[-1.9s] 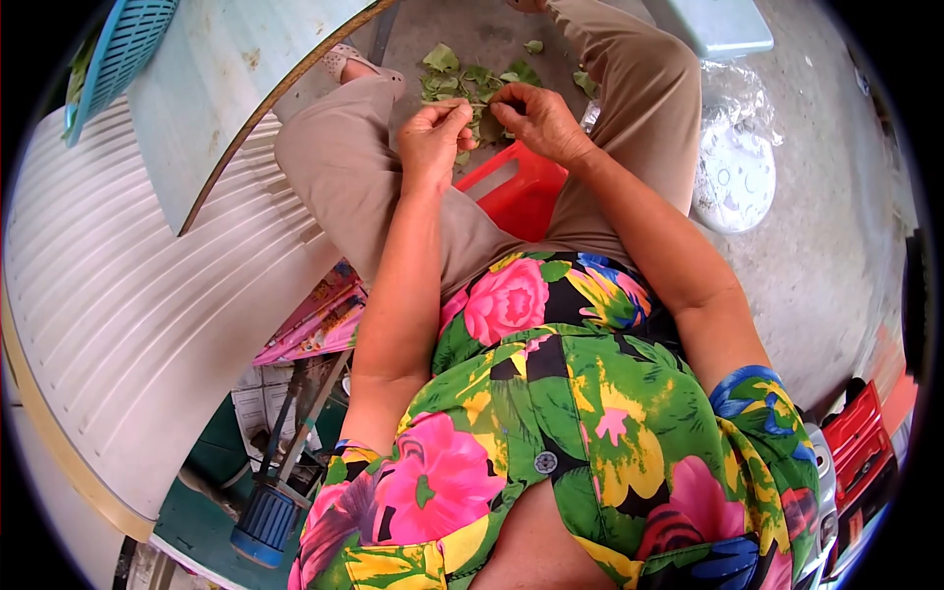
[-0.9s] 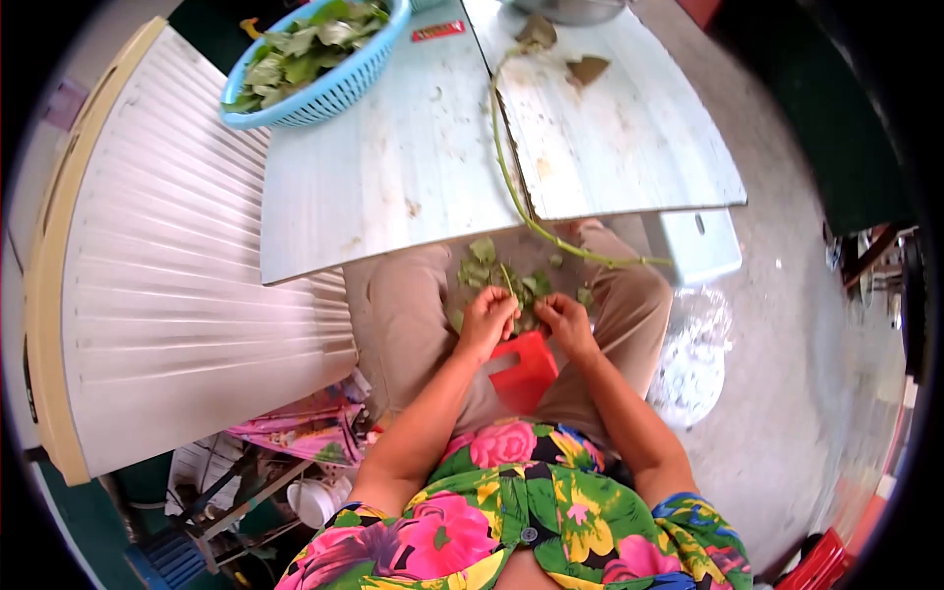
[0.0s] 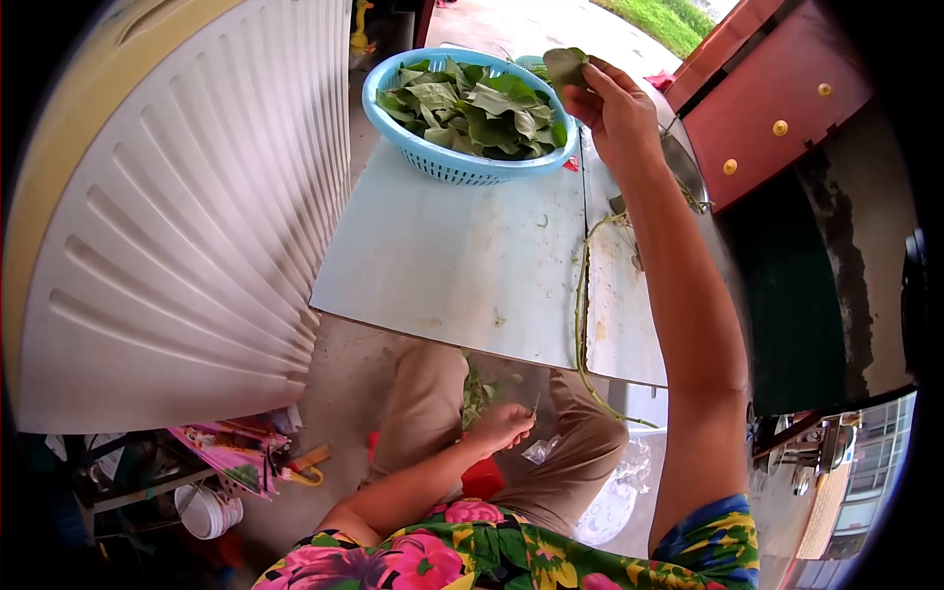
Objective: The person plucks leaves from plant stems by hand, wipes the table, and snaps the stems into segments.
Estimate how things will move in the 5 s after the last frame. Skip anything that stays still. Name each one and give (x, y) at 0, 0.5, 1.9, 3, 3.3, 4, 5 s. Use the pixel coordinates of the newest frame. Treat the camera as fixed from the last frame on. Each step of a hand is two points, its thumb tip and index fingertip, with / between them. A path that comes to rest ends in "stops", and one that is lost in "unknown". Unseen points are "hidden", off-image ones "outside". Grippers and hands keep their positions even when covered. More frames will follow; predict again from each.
long green vine stem: (581, 332) (581, 332) (581, 332) (593, 326) (597, 332) (562, 312) (564, 285)
thin green leaf stalk: (535, 406) (549, 411) (621, 87) hidden hidden hidden hidden
heart-shaped green leaf with stalk: (650, 258) (650, 258) (650, 258) (650, 258) (650, 258) (635, 248) (670, 236)
broad olive-green leaf with stalk: (627, 206) (627, 206) (627, 206) (627, 206) (627, 206) (633, 186) hidden
left hand: (534, 420)/(532, 424) (538, 424)/(536, 432) (542, 417)/(543, 428) (530, 420)/(529, 428) (594, 306)/(592, 303) (614, 212)/(605, 210) (628, 191)/(628, 186)
right hand: (592, 67)/(583, 63) (562, 389)/(551, 367) (629, 103)/(628, 110) (588, 342)/(599, 342) (599, 344)/(603, 343) (672, 252)/(654, 261) (585, 369)/(587, 300)

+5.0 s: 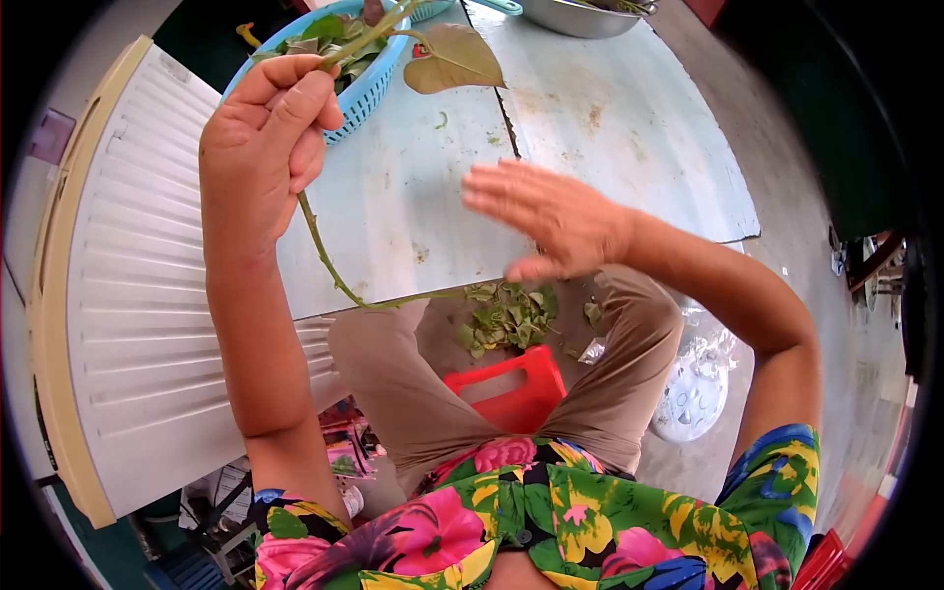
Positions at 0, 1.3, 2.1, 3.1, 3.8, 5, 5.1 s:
long green vine stem: (316, 236) (308, 255) (472, 214) (479, 229) (479, 240) (465, 243) (465, 243)
heart-shaped green leaf with stalk: (454, 60) (347, 80) (535, 64) (534, 60) hidden (587, 72) (586, 73)
broad olive-green leaf with stalk: hidden (354, 2) outside (493, 40) (580, 35) (565, 47) (565, 48)
small reddish leaf: hidden hidden hidden hidden (496, 9) (515, 21) (512, 22)
left hand: (314, 78)/(327, 66) (268, 138)/(286, 130) (494, 68)/(525, 80) (480, 70)/(484, 72) (468, 63)/(484, 68) (484, 65)/(500, 74) (481, 63)/(499, 72)
right hand: (510, 280)/(472, 193) (391, 136)/(398, 97) (560, 64)/(553, 65) (509, 78)/(510, 75) (544, 47)/(530, 48) (521, 53)/(518, 65) (519, 56)/(512, 66)

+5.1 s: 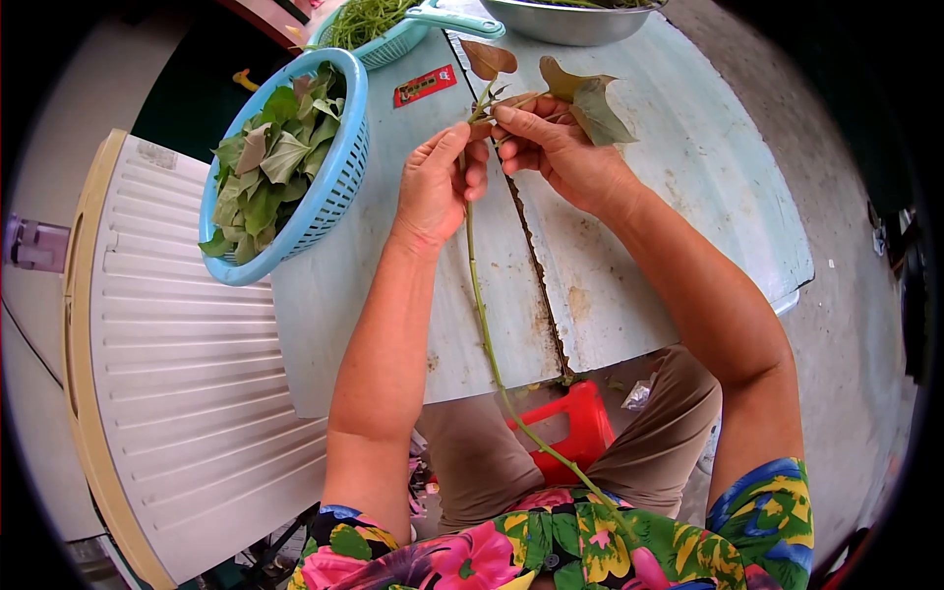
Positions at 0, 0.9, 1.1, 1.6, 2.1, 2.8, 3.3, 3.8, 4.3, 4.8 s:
long green vine stem: (484, 324) (491, 340) (492, 321) (498, 333) (499, 334) (498, 336) (496, 340) (484, 328) (485, 333) (489, 312)
heart-shaped green leaf with stalk: (599, 114) (586, 251) (608, 112) (582, 99) (570, 100) stops
broad olive-green leaf with stalk: (566, 78) (512, 233) (538, 49) (516, 78) (496, 107) stops
small reddish leaf: (488, 59) (393, 81) (462, 72) (509, 92) (534, 107) (472, 120) (576, 86) (557, 59) (300, 89) (300, 89)
tender vine shoot tip: hidden hidden hidden hidden hidden hidden hidden (462, 107) (460, 110) (500, 90)
left hand: (461, 125)/(486, 132) (432, 119)/(441, 120) (460, 125)/(464, 121) (461, 130)/(455, 123) (468, 131)/(463, 125) (468, 131)/(463, 125) (481, 130)/(476, 127) (451, 132)/(467, 131) (450, 129)/(467, 120) (462, 135)/(488, 125)
right hand: (504, 110)/(499, 125) (474, 209)/(464, 203) (526, 112)/(542, 104) (540, 136)/(582, 147) (555, 59)/(561, 51) (528, 114)/(526, 107) (570, 78)/(567, 78) (574, 50)/(573, 49) (338, 66)/(340, 51) (518, 77)/(513, 71)

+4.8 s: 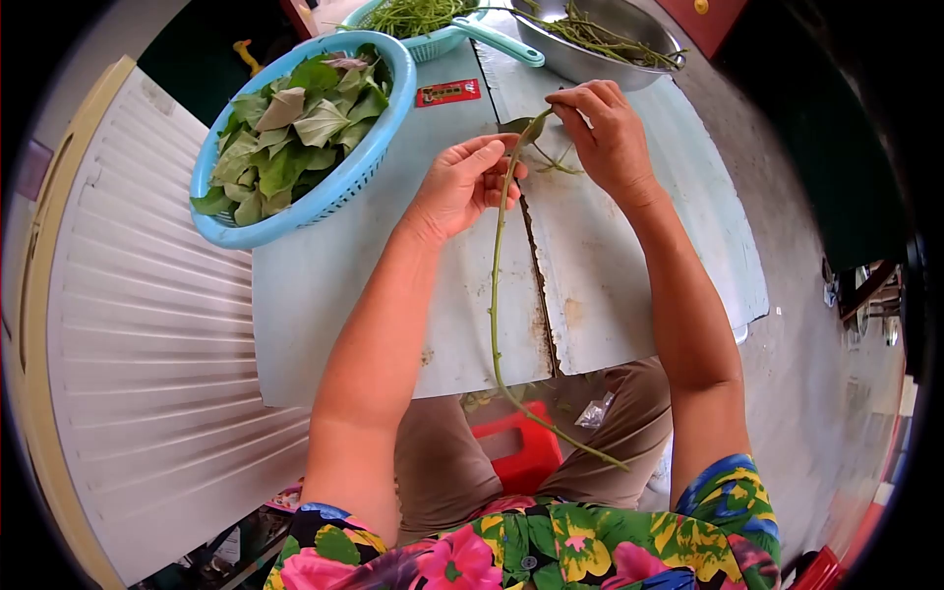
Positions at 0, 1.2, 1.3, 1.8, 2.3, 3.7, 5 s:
long green vine stem: (494, 313) (488, 328) (488, 328) (481, 342) (477, 332) (692, 37) hidden
tender vine shoot tip: (543, 115) (543, 180) (543, 183) (559, 176) (639, 130) hidden (533, 180)
left hand: (499, 147)/(521, 143) (519, 160)/(536, 170) (519, 160)/(536, 172) (536, 169)/(550, 186) (519, 160)/(535, 174) (492, 138)/(516, 147) (526, 161)/(527, 171)
right hand: (562, 108)/(558, 102) (539, 144)/(534, 149) (541, 143)/(536, 143) (560, 128)/(551, 124) (651, 73)/(632, 72) outside (544, 133)/(525, 152)

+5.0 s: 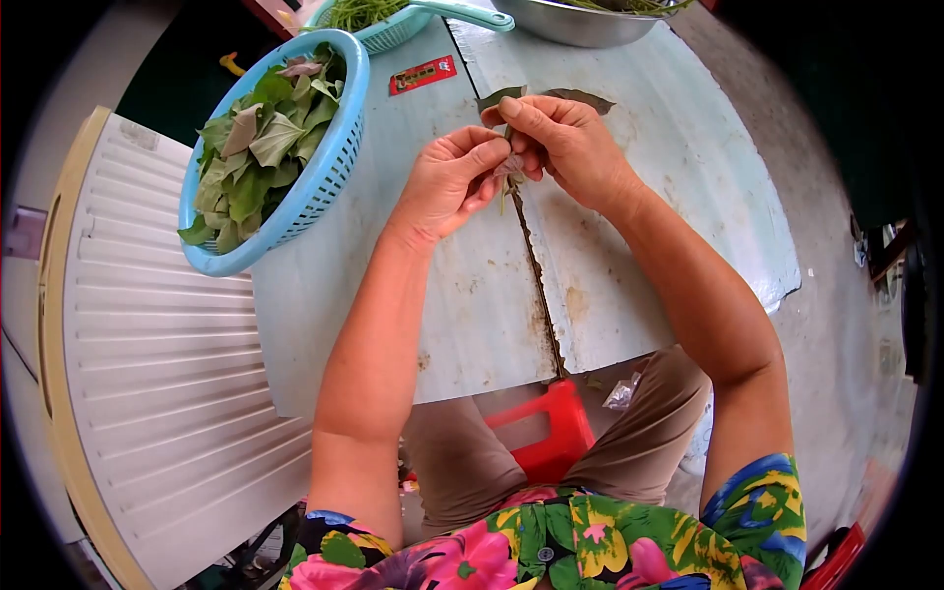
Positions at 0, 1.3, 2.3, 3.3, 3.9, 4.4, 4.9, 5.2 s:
tender vine shoot tip: (509, 159) (476, 153) (459, 150) (460, 131) (462, 131) (484, 139) outside hidden
left hand: (497, 138)/(501, 149) (485, 136)/(485, 136) (462, 121)/(471, 122) (438, 112)/(442, 114) (446, 113)/(448, 112) (466, 121)/(474, 116) (437, 113)/(454, 114) (435, 115)/(452, 117)
right hand: (510, 104)/(495, 129) (522, 121)/(517, 115) (517, 130)/(531, 173) (520, 212)/(518, 199) (561, 216)/(560, 252) (491, 145)/(495, 159) outside outside

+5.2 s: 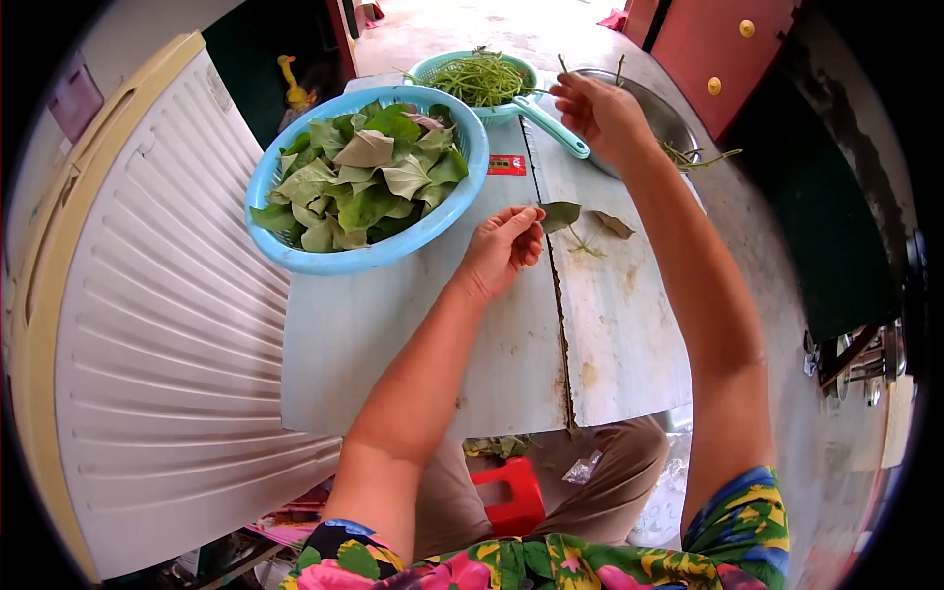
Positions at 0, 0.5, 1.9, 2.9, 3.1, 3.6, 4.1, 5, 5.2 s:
heart-shaped green leaf with stalk: (612, 224) (609, 219) (562, 203) (555, 199) (557, 202) (573, 195) (560, 197) (588, 202) (578, 207)
left hand: (530, 212)/(540, 217) (532, 213)/(544, 222) (571, 233)/(569, 235) (564, 231)/(559, 233) (559, 232)/(552, 229) (562, 221)/(566, 223) (555, 220)/(560, 223) (569, 230)/(574, 242) (580, 246)/(581, 254)
right hand: (571, 76)/(559, 82) (612, 217)/(616, 218) (574, 239)/(573, 230) (633, 192)/(618, 220) (574, 241)/(571, 227) (591, 218)/(582, 230) (589, 219)/(581, 237) (598, 212)/(591, 210) (587, 220)/(581, 216)

